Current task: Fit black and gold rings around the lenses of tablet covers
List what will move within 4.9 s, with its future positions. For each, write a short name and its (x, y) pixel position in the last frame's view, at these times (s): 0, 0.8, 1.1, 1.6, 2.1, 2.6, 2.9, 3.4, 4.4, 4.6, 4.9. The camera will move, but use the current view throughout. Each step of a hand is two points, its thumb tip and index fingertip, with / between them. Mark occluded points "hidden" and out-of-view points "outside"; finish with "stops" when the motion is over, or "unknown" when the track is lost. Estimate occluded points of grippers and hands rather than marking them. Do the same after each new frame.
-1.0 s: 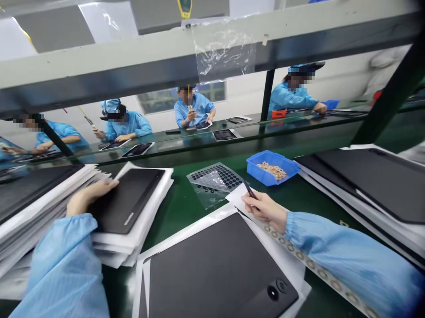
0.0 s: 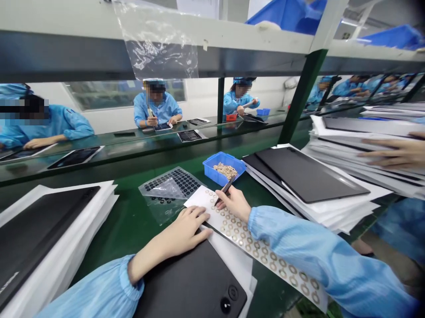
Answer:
black tweezers: (226, 189) (252, 246) (263, 257) (264, 259) (266, 261) (274, 272) (273, 271) (275, 281) (177, 192) (177, 180) (177, 179)
left hand: (210, 231)/(212, 218) (209, 225)/(209, 212) (209, 314)/(227, 297) outside/(234, 306) (206, 315)/(237, 306) (210, 309)/(237, 290) outside/(237, 291) (219, 312)/(230, 294) (159, 214)/(147, 221) (157, 209)/(146, 218) (154, 203)/(147, 215)
right hand: (213, 191)/(219, 194) (238, 245)/(245, 255) (249, 255)/(251, 266) (248, 260)/(252, 272) (249, 261)/(251, 271) (254, 272)/(252, 272) (257, 272)/(252, 271) (260, 286)/(256, 287) (176, 194)/(178, 196) (168, 194)/(176, 185) (169, 185)/(176, 193)

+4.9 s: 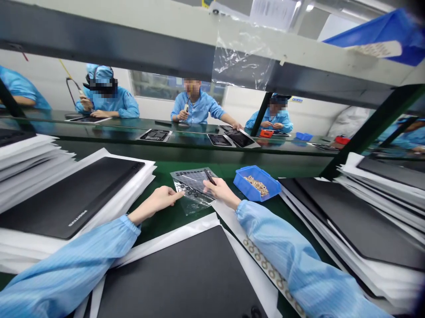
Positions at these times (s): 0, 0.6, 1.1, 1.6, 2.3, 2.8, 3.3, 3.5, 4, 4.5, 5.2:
black tweezers: (211, 178) (213, 182) (204, 187) (196, 201) (196, 193) (205, 187) (199, 192) (195, 194) (198, 193) (200, 190) (203, 194)
left hand: (187, 193)/(177, 201) (195, 187)/(193, 189) (193, 194)/(192, 194) (191, 197)/(182, 191) (194, 198)/(182, 190) stops
right hand: (203, 181)/(205, 191) (206, 177)/(208, 184) (206, 189)/(203, 184) (201, 199)/(195, 197) (195, 197)/(195, 198) (200, 189)/(202, 195) (197, 195)/(197, 196) (198, 197)/(194, 196) (197, 197)/(194, 196) (198, 195)/(197, 198) (198, 200)/(199, 202)

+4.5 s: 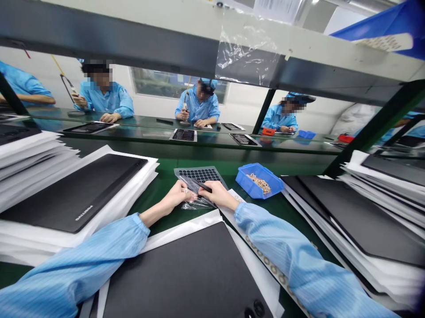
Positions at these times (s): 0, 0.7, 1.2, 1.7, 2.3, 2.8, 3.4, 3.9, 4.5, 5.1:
black tweezers: (203, 186) (205, 190) (201, 194) (208, 180) (269, 281) (268, 282) (279, 276) (314, 314) (315, 316) (310, 310)
left hand: (197, 197)/(184, 187) (197, 197)/(185, 187) (198, 198)/(185, 187) (191, 199)/(182, 193) (240, 302)/(247, 305) (239, 306)/(252, 312) (233, 310)/(262, 312) outside/(260, 314) outside/(258, 317) outside/(260, 317)
right hand: (201, 192)/(199, 195) (200, 197)/(201, 198) (203, 198)/(203, 201) (206, 186)/(208, 192) (267, 310)/(269, 313) (268, 312)/(268, 314) (265, 283)/(272, 305) (277, 291)/(280, 302) (272, 293)/(277, 305) (274, 294)/(281, 309)

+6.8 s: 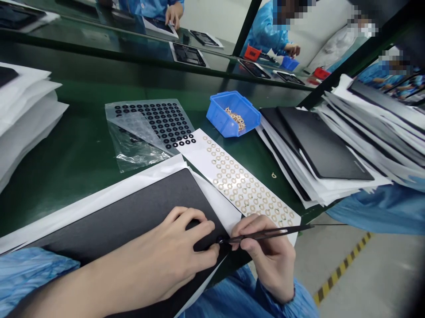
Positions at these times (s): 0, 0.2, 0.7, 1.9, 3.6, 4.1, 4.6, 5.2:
black tweezers: (271, 233) (299, 242) (151, 130) (201, 165) (251, 145) (238, 145) (245, 220) (249, 222)
black tablet cover with white liner: (129, 235) (129, 235) (129, 235) (157, 232) outside stops
small gold ring: hidden hidden hidden hidden hidden hidden (216, 263) (210, 248)
left hand: (199, 258)/(218, 252) (199, 259)/(212, 256) (196, 262)/(201, 259) (152, 181)/(152, 170) (90, 128)/(93, 116) (208, 182)/(214, 173) (204, 183)/(209, 175) (183, 277)/(207, 261)
right hand: (241, 236)/(242, 238) (270, 246)/(268, 246) (123, 150)/(137, 152) (192, 172)/(206, 179) (238, 134)/(235, 153) (225, 143)/(228, 150) (230, 219)/(231, 226) (234, 220)/(232, 227)

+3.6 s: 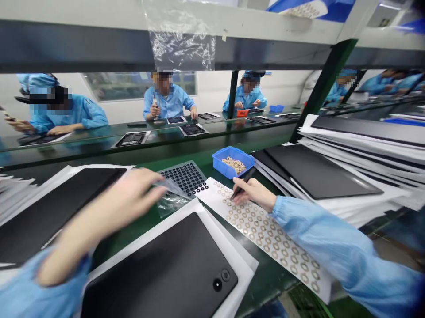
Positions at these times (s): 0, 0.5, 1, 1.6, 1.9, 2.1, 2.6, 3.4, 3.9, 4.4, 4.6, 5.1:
black tweezers: (243, 183) (238, 184) (245, 239) (254, 245) (255, 244) (255, 245) (260, 253) (268, 268) (238, 150) (222, 144) (220, 140) (172, 173)
clear sheet of black rings: (181, 184) (181, 184) (181, 184) (181, 184) (181, 184) (181, 184) (181, 184) (181, 184) (181, 184) (181, 184) (181, 184) (172, 188)
small gold ring: hidden hidden (227, 275) (226, 271) (226, 271) (226, 271) (226, 267) (230, 288) hidden hidden hidden hidden
left hand: (155, 190)/(154, 185) (220, 217)/(225, 210) (216, 217)/(220, 211) (208, 301)/(227, 289) (209, 299)/(227, 289) (210, 298)/(228, 288) (214, 294)/(230, 276) (209, 280)/(220, 268) (208, 285)/(220, 278) (153, 196)/(150, 198) (163, 196)/(155, 199) (164, 193)/(156, 195)
right hand: (231, 177)/(235, 191) (227, 185)/(232, 189) (231, 237)/(238, 248) (240, 244)/(244, 254) (240, 244)/(244, 256) (239, 245)/(243, 256) (244, 254)/(244, 258) (257, 271)/(255, 273) (234, 152)/(236, 151) (220, 151)/(219, 150) (219, 147)/(219, 146) (170, 186)/(174, 179)

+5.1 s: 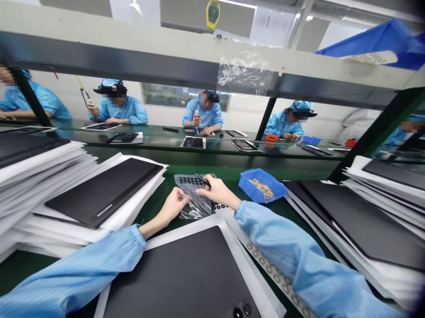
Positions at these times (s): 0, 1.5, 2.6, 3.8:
black tweezers: (203, 180) outside outside (276, 278)
left hand: (191, 196)/(183, 196) (221, 263)/(223, 263) (222, 268)/(224, 270) outside
right hand: (199, 191)/(203, 186) outside (260, 317)/(245, 309) (257, 289)/(259, 287)

